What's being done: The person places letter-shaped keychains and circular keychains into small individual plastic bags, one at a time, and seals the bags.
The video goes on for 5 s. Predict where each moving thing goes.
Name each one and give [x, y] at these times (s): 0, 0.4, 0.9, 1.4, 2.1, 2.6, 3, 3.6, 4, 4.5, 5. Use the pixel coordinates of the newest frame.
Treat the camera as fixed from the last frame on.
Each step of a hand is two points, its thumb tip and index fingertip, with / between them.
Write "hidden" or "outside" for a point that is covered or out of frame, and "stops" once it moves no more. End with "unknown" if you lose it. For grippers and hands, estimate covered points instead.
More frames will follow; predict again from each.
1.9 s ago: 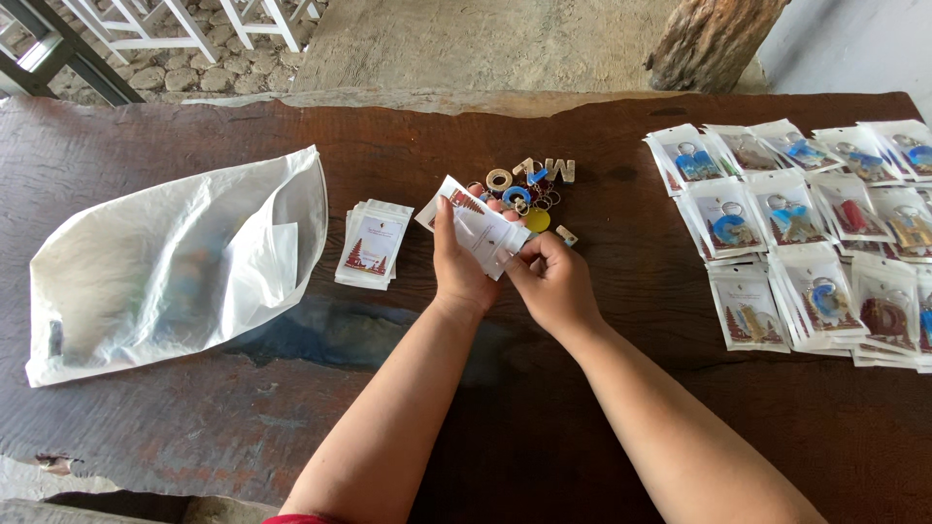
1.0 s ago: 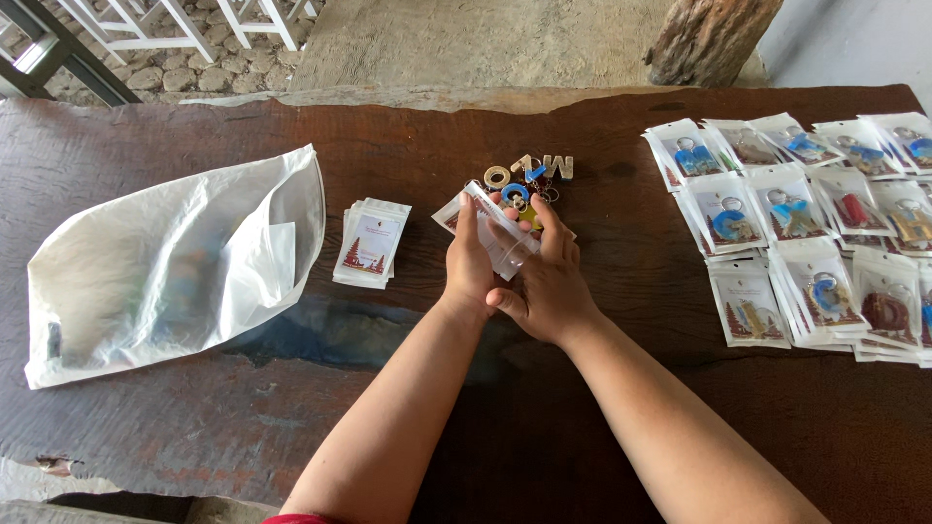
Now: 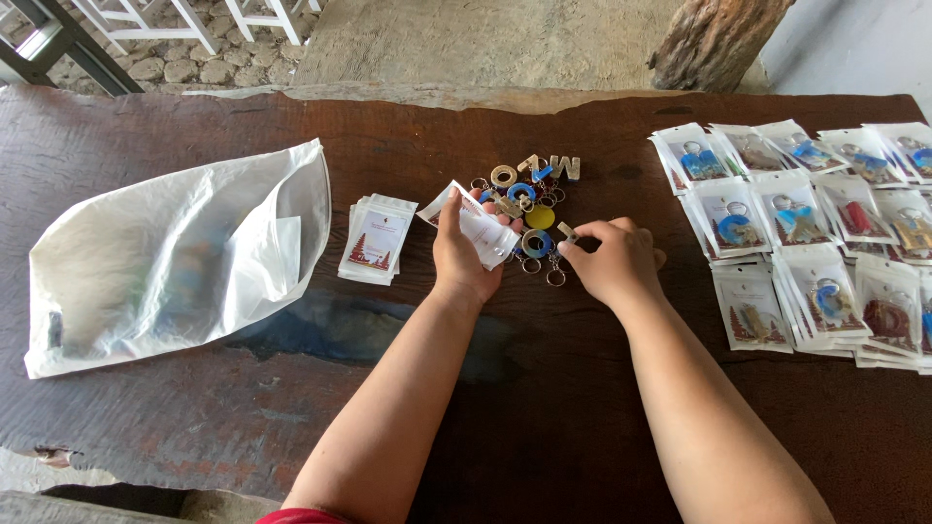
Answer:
small printed plastic bag: [469, 223] [468, 221] [470, 225] [473, 225] [471, 224] [487, 228] [477, 223] [492, 225] [483, 215] [536, 195] [549, 239]
blue and gold letter I keychain: [566, 231] [554, 214] [514, 244] [477, 234] [470, 226] [471, 222] [471, 220] [475, 209] [477, 202] [521, 191] [543, 259]
left hand: [454, 190]/[480, 190] [442, 190]/[475, 189] [430, 194]/[471, 187] [435, 192]/[479, 186] [436, 192]/[479, 187] [469, 198]/[505, 196] [455, 197]/[489, 185] [484, 206]/[512, 198] [464, 194]/[486, 193] [517, 204]/[509, 200] [552, 228]/[540, 219]
right hand: [564, 245]/[576, 236] [568, 218]/[564, 198] [515, 243]/[530, 248] [487, 280]/[497, 235] [486, 293]/[497, 250] [479, 296]/[494, 230] [495, 270]/[505, 245] [484, 290]/[501, 222] [508, 257]/[540, 240] [572, 216]/[575, 213] [573, 215]/[581, 204]

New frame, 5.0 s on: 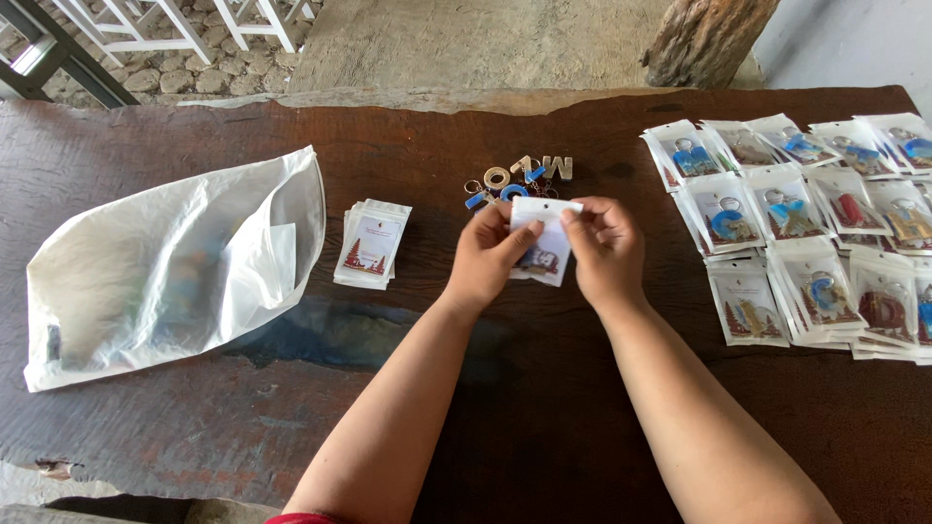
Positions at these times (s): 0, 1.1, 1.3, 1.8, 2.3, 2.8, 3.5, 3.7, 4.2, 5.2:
small printed plastic bag: [542, 240] [531, 249] [537, 247] [541, 248] [545, 247] [544, 248] [539, 250] [536, 251] [533, 237] [545, 221]
blue and gold letter I keychain: [536, 261] [529, 271] [536, 268] [533, 268] [539, 264] [536, 266] [531, 269] [528, 270] [531, 261] [536, 241]
left hand: [545, 229]/[533, 220] [543, 231]/[537, 232] [548, 229]/[540, 233] [539, 226]/[529, 235] [539, 225]/[533, 235] [531, 221]/[529, 239] [530, 217]/[525, 241] [528, 220]/[520, 242] [512, 211]/[524, 238] [508, 221]/[514, 255]
right hand: [565, 215]/[573, 204] [547, 229]/[548, 239] [557, 225]/[556, 237] [547, 233]/[545, 237] [554, 224]/[556, 235] [551, 222]/[555, 238] [549, 221]/[557, 249] [561, 219]/[558, 247] [570, 216]/[555, 238] [573, 217]/[565, 256]

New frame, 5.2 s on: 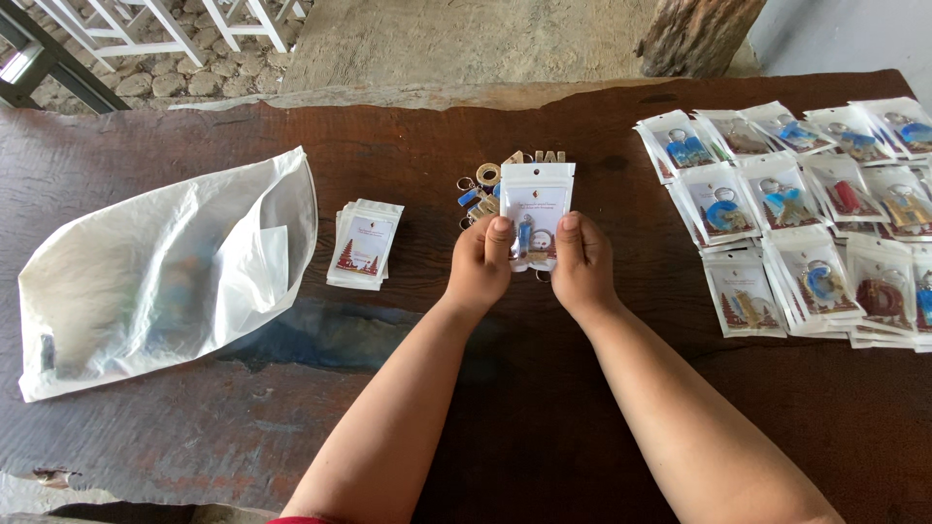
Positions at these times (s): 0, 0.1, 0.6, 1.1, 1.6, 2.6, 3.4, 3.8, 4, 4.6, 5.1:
small printed plastic bag: [536, 217] [535, 217] [519, 228] [540, 242] [534, 248] [554, 244] [558, 243] [544, 222] [539, 214] [737, 278] [744, 274]
blue and gold letter I keychain: [527, 237] [527, 237] [513, 253] [529, 263] [525, 266] [547, 260] [552, 259] [550, 245] [549, 237] [735, 300] [737, 293]
left hand: [498, 218]/[506, 251] [497, 216]/[510, 252] [488, 209]/[512, 227] [511, 212]/[523, 243] [515, 215]/[520, 236] [535, 230]/[537, 259] [543, 231]/[542, 265] [533, 219]/[536, 248] [526, 220]/[529, 245] [574, 277]/[576, 261] [572, 280]/[572, 265]
right hand: [564, 212]/[557, 252] [565, 214]/[555, 250] [550, 220]/[543, 244] [579, 210]/[567, 240] [565, 212]/[557, 238] [589, 204]/[578, 223] [591, 197]/[576, 224] [552, 220]/[577, 210] [531, 266]/[558, 219] [704, 316]/[746, 298] [709, 312]/[749, 302]

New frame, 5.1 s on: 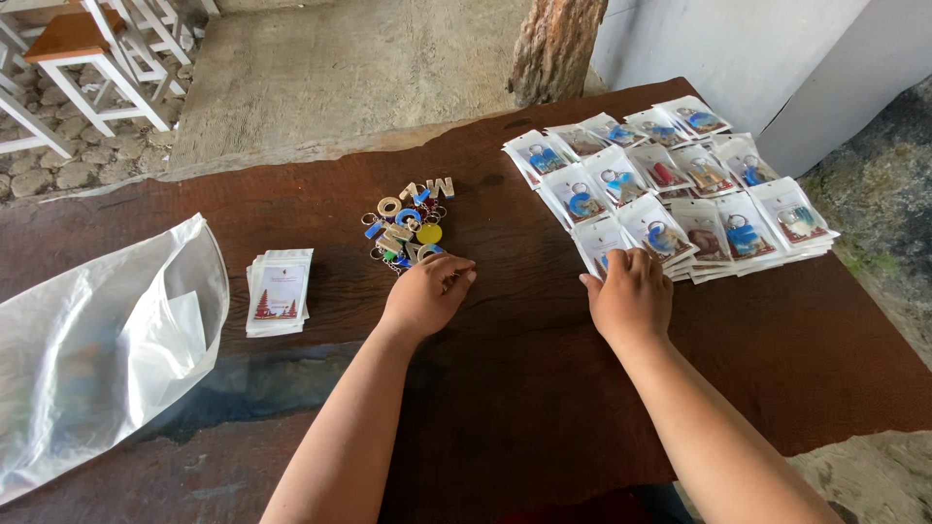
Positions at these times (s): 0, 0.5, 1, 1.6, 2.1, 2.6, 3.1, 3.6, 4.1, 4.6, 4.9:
small printed plastic bag: [280, 291] [280, 291] [280, 291] [280, 291] [286, 269] [428, 248] [430, 233] [438, 231] [446, 238] [442, 228] [442, 228]
left hand: [471, 278]/[470, 266] [470, 274]/[469, 265] [410, 256]/[408, 249] [360, 270]/[345, 258] [310, 281]/[264, 262] [433, 279]/[422, 221] [431, 249]/[424, 231] [441, 256]/[444, 243] [452, 259]/[445, 252] [431, 249]/[428, 244] [428, 250]/[429, 242]
right hand: [589, 283]/[613, 267] [595, 286]/[614, 271] [554, 276]/[555, 274] [436, 251]/[439, 238] [439, 253]/[445, 238] [434, 242]/[434, 237] [449, 227]/[459, 237] [436, 240]/[460, 253] [430, 259]/[461, 269] [434, 260]/[444, 262] [442, 248]/[449, 254]

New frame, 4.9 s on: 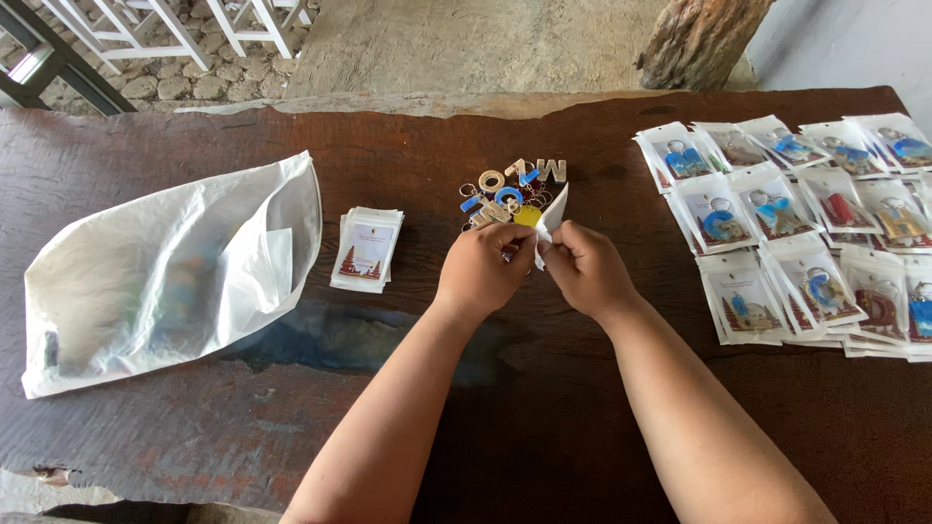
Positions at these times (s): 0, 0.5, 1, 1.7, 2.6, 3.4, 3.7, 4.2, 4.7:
small printed plastic bag: [550, 221] [542, 218] [530, 201] [471, 223] [475, 227] [472, 229] [477, 231] [474, 232] [452, 226]
left hand: [530, 242]/[532, 234] [526, 244]/[524, 227] [494, 208]/[540, 229] [434, 203]/[496, 202] [443, 199]/[491, 192] [462, 197]/[488, 195] [460, 200]/[493, 198] [473, 205]/[492, 200] [443, 201]/[458, 194]
right hand: [544, 242]/[550, 251] [547, 246]/[557, 251] [555, 221]/[554, 236] [493, 259]/[521, 263] [474, 304]/[482, 232] [473, 311]/[477, 237] [475, 307]/[486, 264] [471, 312]/[481, 237] [574, 216]/[585, 211]

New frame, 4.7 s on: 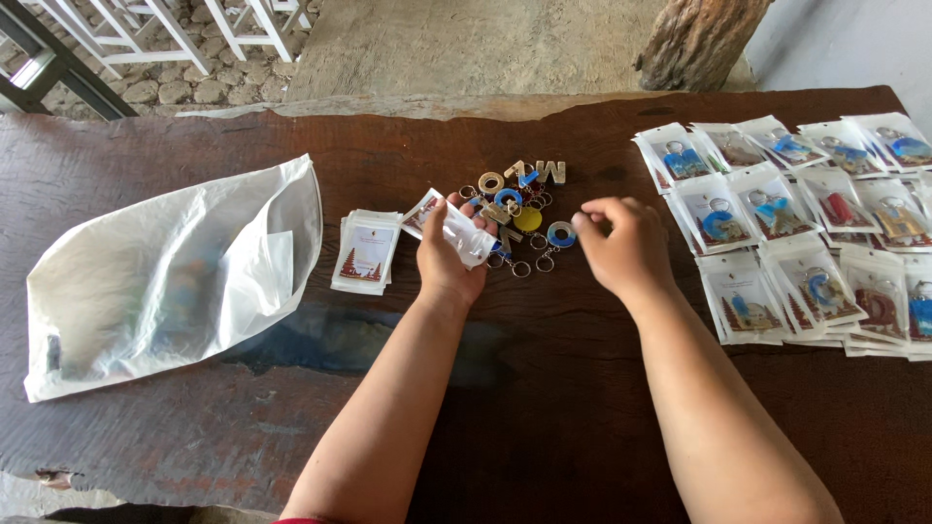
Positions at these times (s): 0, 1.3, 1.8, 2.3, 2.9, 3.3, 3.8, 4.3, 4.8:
small printed plastic bag: [451, 229] [452, 228] [462, 230] [463, 228] [480, 232] [486, 234] [471, 230] [483, 225] [509, 207]
blue and gold letter O keychain: [561, 234] [487, 253] [477, 243] [466, 232] [470, 224] [475, 222] [459, 220] [468, 214] [486, 207]
left hand: [442, 204]/[457, 196] [412, 204]/[454, 189] [426, 205]/[470, 191] [430, 201]/[473, 188] [470, 209]/[498, 196] [481, 210]/[509, 200] [461, 210]/[488, 196] [468, 207]/[499, 210] [507, 208]/[501, 211]
right hand: [573, 217]/[584, 212] [495, 261]/[497, 235] [485, 264]/[489, 248] [468, 308]/[479, 242] [467, 307]/[487, 233] [472, 307]/[490, 234] [475, 288]/[490, 241] [482, 273]/[494, 231] [535, 236]/[562, 207]

